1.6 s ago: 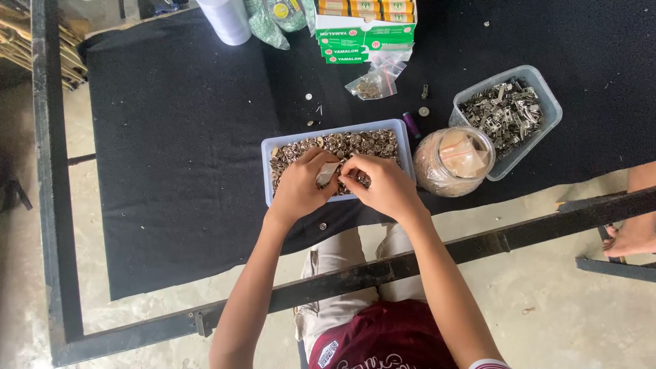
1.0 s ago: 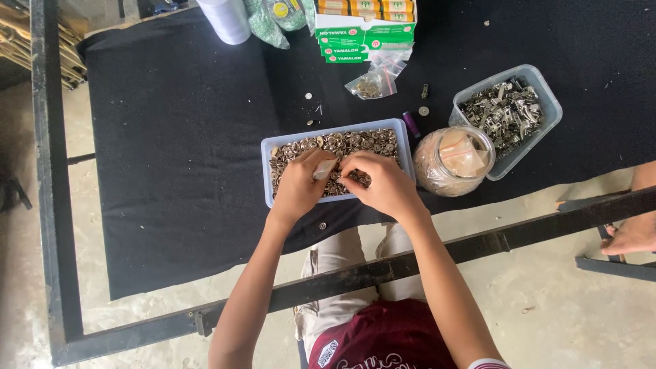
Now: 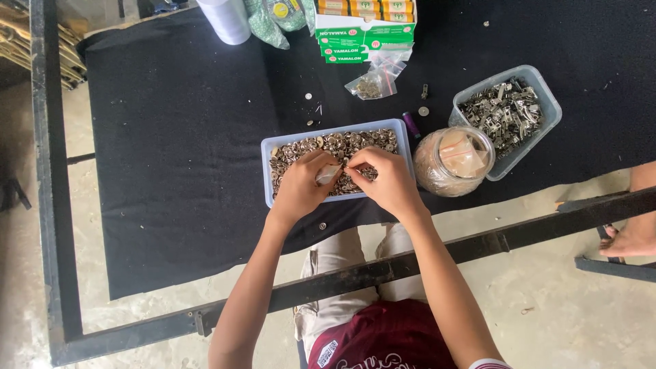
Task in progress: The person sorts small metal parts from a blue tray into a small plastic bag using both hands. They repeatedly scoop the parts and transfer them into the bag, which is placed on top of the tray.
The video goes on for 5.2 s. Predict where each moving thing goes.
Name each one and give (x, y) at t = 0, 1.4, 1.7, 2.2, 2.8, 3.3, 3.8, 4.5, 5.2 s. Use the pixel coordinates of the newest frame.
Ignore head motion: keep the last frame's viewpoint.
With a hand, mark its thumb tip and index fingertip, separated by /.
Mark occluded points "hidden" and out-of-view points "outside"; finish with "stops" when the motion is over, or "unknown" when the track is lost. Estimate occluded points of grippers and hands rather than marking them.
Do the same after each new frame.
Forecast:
small clear plastic zip bag: (328, 174) (328, 168) (327, 166) (331, 174) (330, 168) (313, 146) (320, 152) (328, 167) (331, 172)
left hand: (337, 174)/(342, 164) (352, 179)/(336, 145) (344, 165)/(339, 155) (348, 176)/(338, 163) (341, 174)/(340, 147) (317, 148)/(321, 156) (331, 167)/(315, 156) (335, 171)/(337, 159) (335, 173)/(345, 160)
right hand: (350, 169)/(347, 167) (350, 162)/(346, 152) (352, 161)/(351, 150) (348, 171)/(344, 163) (343, 175)/(342, 172) (337, 175)/(343, 174) (336, 178)/(340, 162) (351, 163)/(345, 154) (347, 169)/(341, 161)

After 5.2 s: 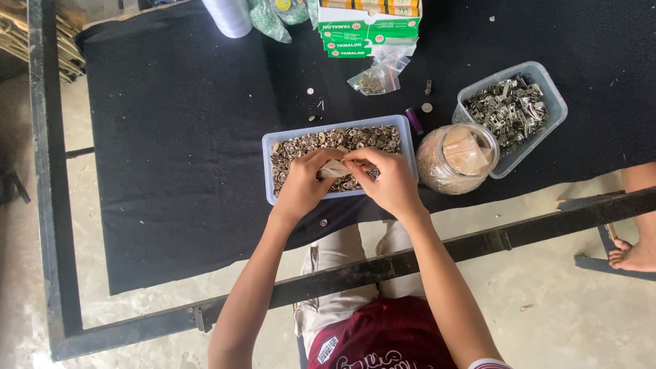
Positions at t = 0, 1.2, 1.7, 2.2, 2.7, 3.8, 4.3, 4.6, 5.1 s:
small clear plastic zip bag: (333, 169) (331, 166) (340, 165) (339, 157) (313, 137) (326, 145) (324, 143) (326, 146) (331, 171)
left hand: (337, 170)/(347, 156) (353, 174)/(328, 152) (357, 175)/(341, 162) (352, 179)/(345, 138) (337, 159)/(310, 146) (336, 155)/(326, 156) (329, 154)/(321, 142) (332, 157)/(323, 144) (344, 170)/(345, 158)
right hand: (350, 166)/(344, 158) (349, 165)/(347, 156) (353, 163)/(352, 159) (353, 159)/(353, 160) (352, 157)/(356, 152) (359, 158)/(345, 141) (360, 150)/(351, 142) (361, 154)/(349, 140) (351, 163)/(344, 158)

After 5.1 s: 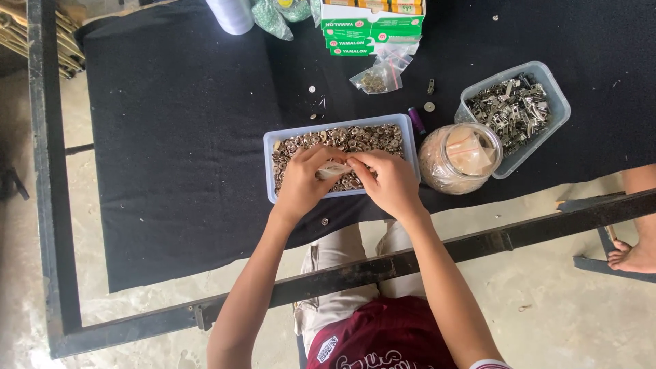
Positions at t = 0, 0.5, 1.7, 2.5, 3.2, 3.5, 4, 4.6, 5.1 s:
small clear plastic zip bag: (332, 170) (328, 170) (340, 163) (340, 164) (338, 163) (338, 161) (333, 147) (311, 134) (322, 138)
left hand: (345, 170)/(347, 158) (337, 168)/(345, 157) (356, 172)/(343, 155) (356, 173)/(350, 145) (355, 175)/(350, 142) (357, 180)/(341, 136) (348, 160)/(329, 163) (318, 144)/(306, 149) (331, 149)/(321, 149)
right hand: (352, 162)/(346, 157) (356, 156)/(349, 141) (362, 155)/(357, 154) (355, 164)/(350, 161) (346, 178)/(346, 174) (356, 165)/(352, 163) (343, 165)/(350, 155) (332, 175)/(353, 142) (326, 181)/(346, 141)

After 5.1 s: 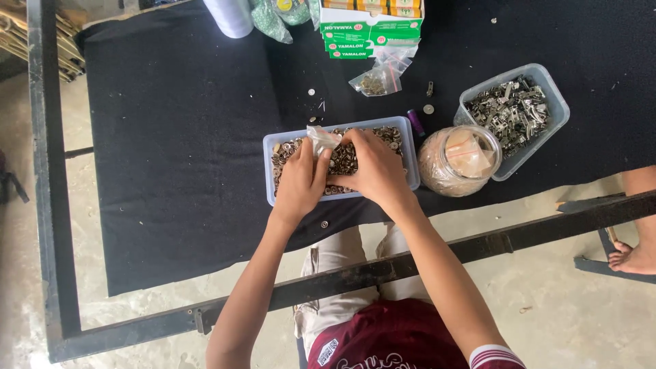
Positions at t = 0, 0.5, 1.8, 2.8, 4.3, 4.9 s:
small clear plastic zip bag: (322, 140) (325, 144) (317, 146) (310, 150) (311, 162) (313, 161)
left hand: (331, 152)/(321, 151) (336, 150)/(326, 156) (343, 160)/(320, 163) (330, 153)/(315, 148) (331, 157)/(321, 155) (333, 159)/(331, 157)
right hand: (326, 183)/(345, 143) (338, 157)/(338, 143) (337, 156)/(332, 145) (342, 157)/(333, 148) (335, 163)/(336, 154) (340, 160)/(332, 151)

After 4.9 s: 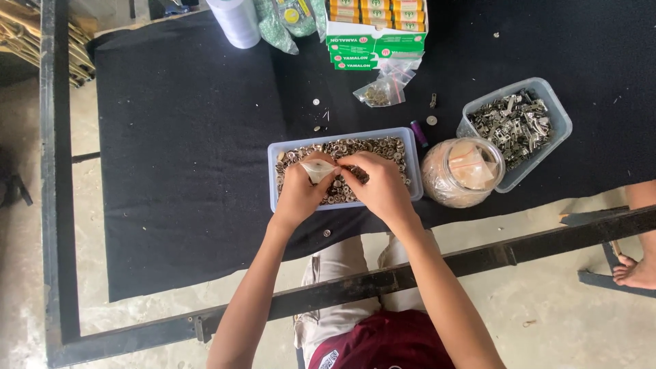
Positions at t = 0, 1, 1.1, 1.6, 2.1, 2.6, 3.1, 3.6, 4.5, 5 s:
small clear plastic zip bag: (318, 171) (320, 170) (321, 171) (328, 177) (331, 176) (329, 174) (328, 176) (327, 174) (326, 173) (331, 176)
right hand: (344, 170)/(336, 161) (328, 184)/(343, 156) (334, 184)/(342, 156) (344, 171)/(340, 156) (350, 163)/(338, 146) (351, 171)/(331, 151) (346, 170)/(335, 157) (343, 169)/(336, 160) (341, 174)/(338, 162) (346, 165)/(338, 146)

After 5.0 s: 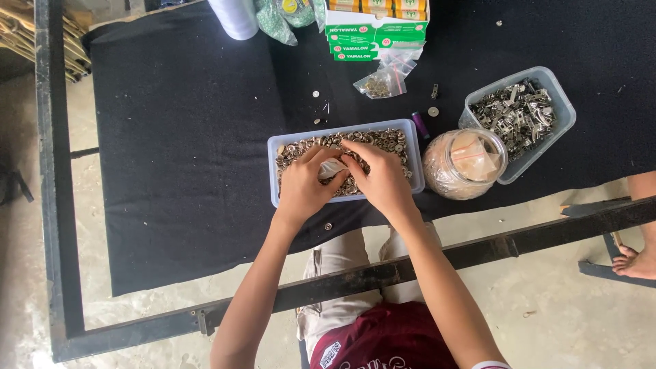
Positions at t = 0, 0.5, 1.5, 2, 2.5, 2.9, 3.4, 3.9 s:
small clear plastic zip bag: (331, 169) (331, 173) (319, 163) stops
left hand: (344, 172)/(341, 156) (345, 181)/(345, 164) (331, 160)/(333, 154) (333, 158)/(336, 152) (320, 161)/(326, 146) (323, 164)/(330, 151) (326, 162)/(333, 156) (320, 164)/(329, 154)
right hand: (347, 157)/(339, 138) (353, 155)/(340, 141) (341, 162)/(339, 154) (341, 163)/(338, 155) (353, 158)/(345, 148) (341, 164)/(342, 149) stops

